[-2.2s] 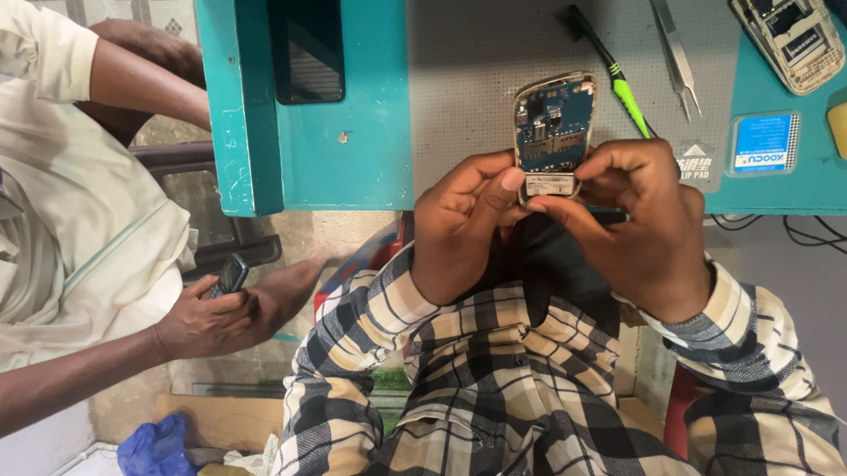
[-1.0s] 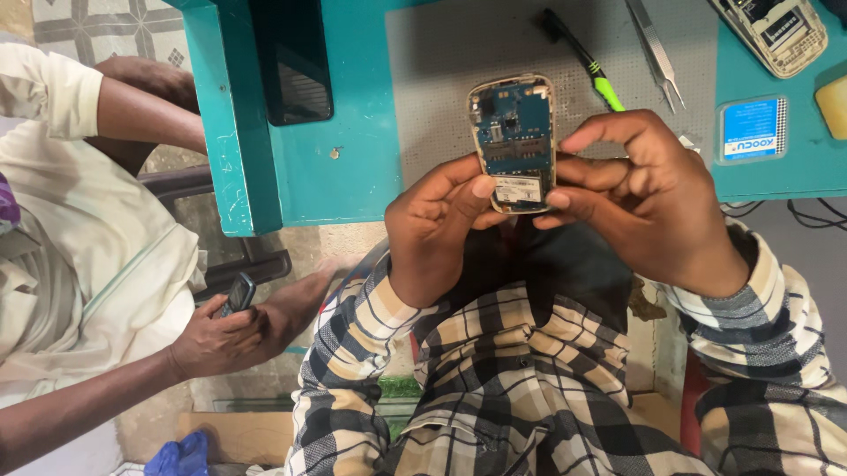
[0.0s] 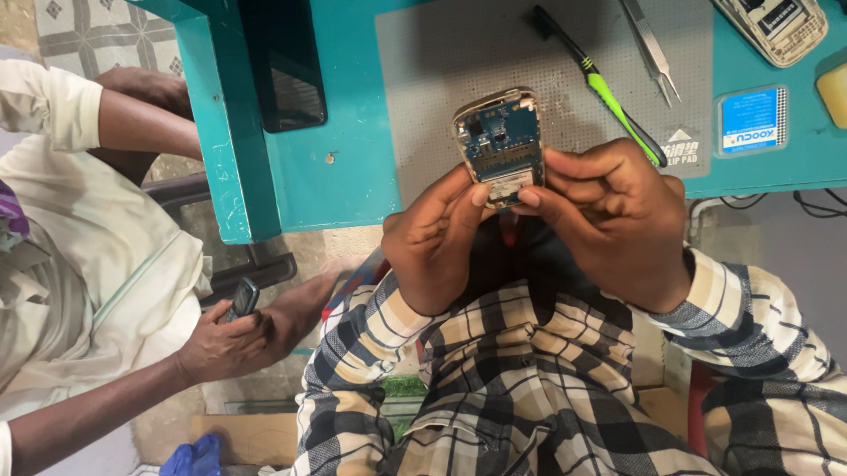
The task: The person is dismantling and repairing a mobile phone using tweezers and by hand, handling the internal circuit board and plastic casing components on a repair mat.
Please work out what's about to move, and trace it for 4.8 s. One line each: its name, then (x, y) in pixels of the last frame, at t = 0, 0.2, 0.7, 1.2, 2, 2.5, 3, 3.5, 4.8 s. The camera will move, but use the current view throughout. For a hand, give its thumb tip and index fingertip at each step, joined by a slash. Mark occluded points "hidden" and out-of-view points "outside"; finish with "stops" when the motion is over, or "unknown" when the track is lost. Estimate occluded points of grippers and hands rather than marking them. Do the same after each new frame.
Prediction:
phone body with blue circuit board: (500, 148) (483, 159) (478, 185) (480, 177) (500, 189) (503, 187) (514, 170) (517, 163) (499, 155)
left hand: (483, 193)/(478, 156) (468, 199)/(471, 174) (471, 216)/(467, 208) (468, 209)/(466, 202) (485, 214)/(488, 183) (487, 214)/(485, 181) (496, 211)/(493, 185) (505, 211)/(499, 185) (477, 202)/(479, 172)
right hand: (535, 191)/(555, 162) (532, 206)/(578, 161) (525, 214)/(543, 180) (526, 208)/(535, 186) (526, 206)/(562, 178) (540, 197)/(558, 181) (554, 183)/(567, 172) (559, 172)/(571, 166) (540, 203)/(559, 158)

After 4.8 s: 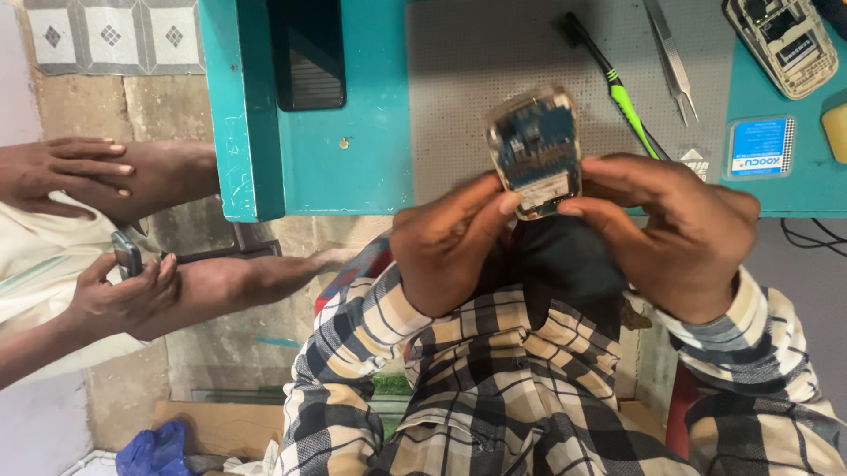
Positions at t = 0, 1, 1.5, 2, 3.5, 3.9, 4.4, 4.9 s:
phone body with blue circuit board: (536, 152) (533, 137) (531, 148) (531, 164) (550, 171) (561, 187) (555, 188) (541, 170)
left hand: (509, 198)/(513, 168) (517, 188)/(519, 147) (520, 193)/(529, 219) (517, 193)/(515, 234) (546, 227)/(559, 215) (545, 250)/(544, 241) (545, 251)/(549, 226) (519, 227)/(537, 199)
right hand: (571, 204)/(599, 160) (573, 179)/(582, 141) (571, 182)/(577, 136) (564, 193)/(562, 156) (579, 206)/(573, 170) (578, 227)/(581, 187) (583, 227)/(585, 183) (575, 192)/(596, 153)

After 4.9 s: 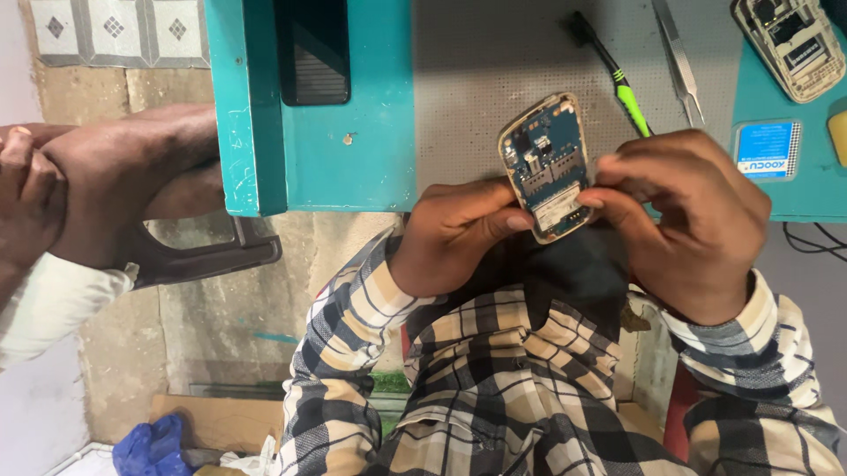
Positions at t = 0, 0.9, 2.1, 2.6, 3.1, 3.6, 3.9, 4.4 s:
phone body with blue circuit board: (548, 167) (556, 152) (497, 115) (498, 120) (486, 135) (491, 133) stops
beige plastic phone housing frame: (789, 42) (789, 42) (791, 15) (734, 39) (579, 110) (549, 125) (542, 132) (548, 124)
left hand: (525, 223)/(543, 196) (519, 194)/(538, 150) (495, 153)/(512, 90) (499, 160)/(516, 89) (474, 173)/(514, 106) (479, 174)/(514, 105) (487, 162)/(506, 97) (490, 161)/(508, 95)
right hand: (581, 189)/(605, 150) (566, 199)/(574, 170) (771, 89)/(833, 34) (705, 122)/(792, 62) (557, 160)/(604, 81) (546, 167)/(573, 86) (568, 144)/(552, 112) (595, 129)/(556, 125)

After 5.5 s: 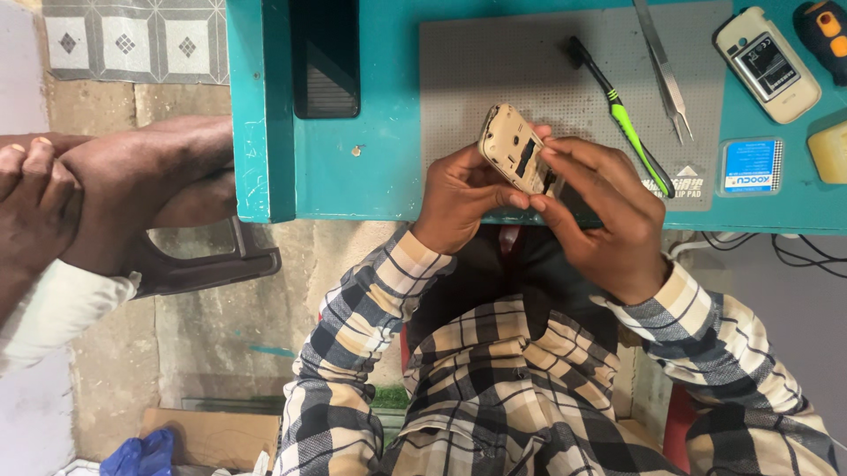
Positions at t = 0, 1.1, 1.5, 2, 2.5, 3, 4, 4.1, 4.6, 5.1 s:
phone body with blue circuit board: (513, 157) (553, 209) (575, 221) (566, 206) (562, 211) (563, 202) (552, 183) (554, 186) (551, 193) (553, 207)
beige plastic phone housing frame: (521, 152) (554, 214) (577, 230) (575, 231) (568, 234) (562, 207) (551, 186) (554, 189) (551, 195) (552, 214)
left hand: (526, 199)/(531, 137) (537, 215)/(555, 177) (533, 212)/(578, 174) (554, 242)/(573, 211) (534, 231)/(559, 214) (522, 217)/(533, 183) (516, 175)/(521, 163) (523, 180)/(527, 168) (547, 195)/(544, 171) (556, 232)/(559, 186)
right hand: (534, 199)/(543, 156) (567, 219)/(585, 173) (573, 226)/(586, 194) (561, 233)/(587, 198) (558, 233)/(580, 202) (578, 213)/(598, 183) (628, 165)/(607, 154) (622, 165)/(605, 156) (612, 171)/(600, 159) (619, 193)/(616, 170)

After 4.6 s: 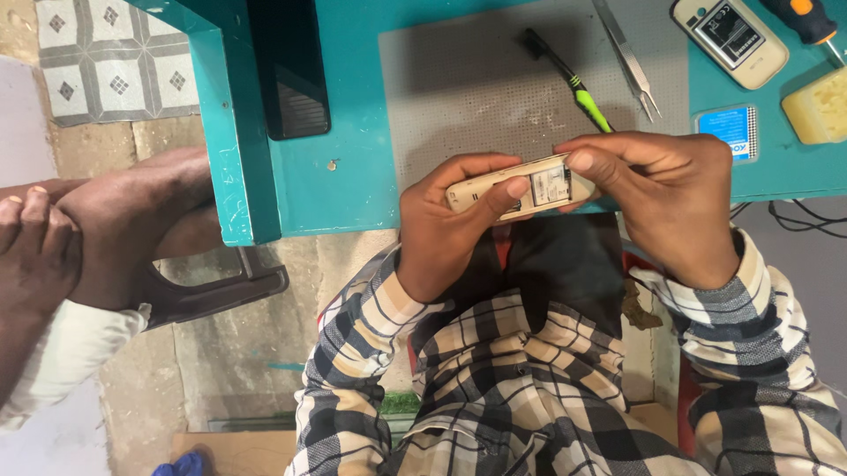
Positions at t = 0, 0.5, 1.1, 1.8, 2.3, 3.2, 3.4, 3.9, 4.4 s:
phone body with blue circuit board: (521, 186) (521, 201) (527, 224) (535, 210) (526, 218) (524, 195) (526, 195) (522, 191) (509, 188)
beige plastic phone housing frame: (521, 189) (521, 208) (527, 231) (535, 224) (526, 230) (525, 200) (526, 200) (524, 198) (510, 196)
left hand: (517, 189)/(515, 166) (527, 225)/(524, 180) (524, 247)/(526, 212) (523, 238)/(529, 204) (526, 249)/(528, 216) (530, 219)/(520, 172) (526, 209)/(520, 174) (499, 188)/(503, 162) (483, 220)/(490, 168)
right hand: (576, 159)/(565, 148) (584, 180)/(577, 158) (561, 225)/(578, 185) (546, 227)/(556, 199) (531, 232)/(548, 206) (534, 199)/(545, 166) (531, 198)/(547, 171) (529, 196)/(542, 160) (536, 216)/(548, 181)

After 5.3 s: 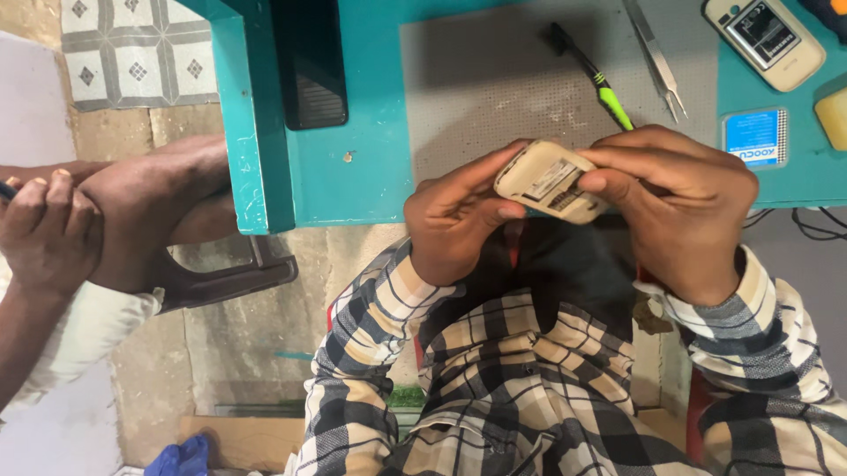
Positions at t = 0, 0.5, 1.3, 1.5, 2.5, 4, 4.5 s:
phone body with blue circuit board: (553, 182) (551, 201) (533, 174) (523, 167) (517, 153) (501, 150) (554, 147)
beige plastic phone housing frame: (553, 182) (551, 201) (537, 173) (528, 164) (523, 152) (505, 148) (554, 147)
left hand: (524, 207)/(518, 147) (512, 212)/(517, 126) (517, 199)/(502, 111) (512, 187)/(491, 109) (524, 179)/(494, 105) (493, 165)/(459, 99) (504, 184)/(485, 121)
right hand: (581, 169)/(586, 144) (579, 187)/(579, 167) (550, 212)/(553, 175) (553, 210)/(548, 184) (542, 187)/(543, 168) (540, 200)/(538, 158) (590, 177)/(632, 90)

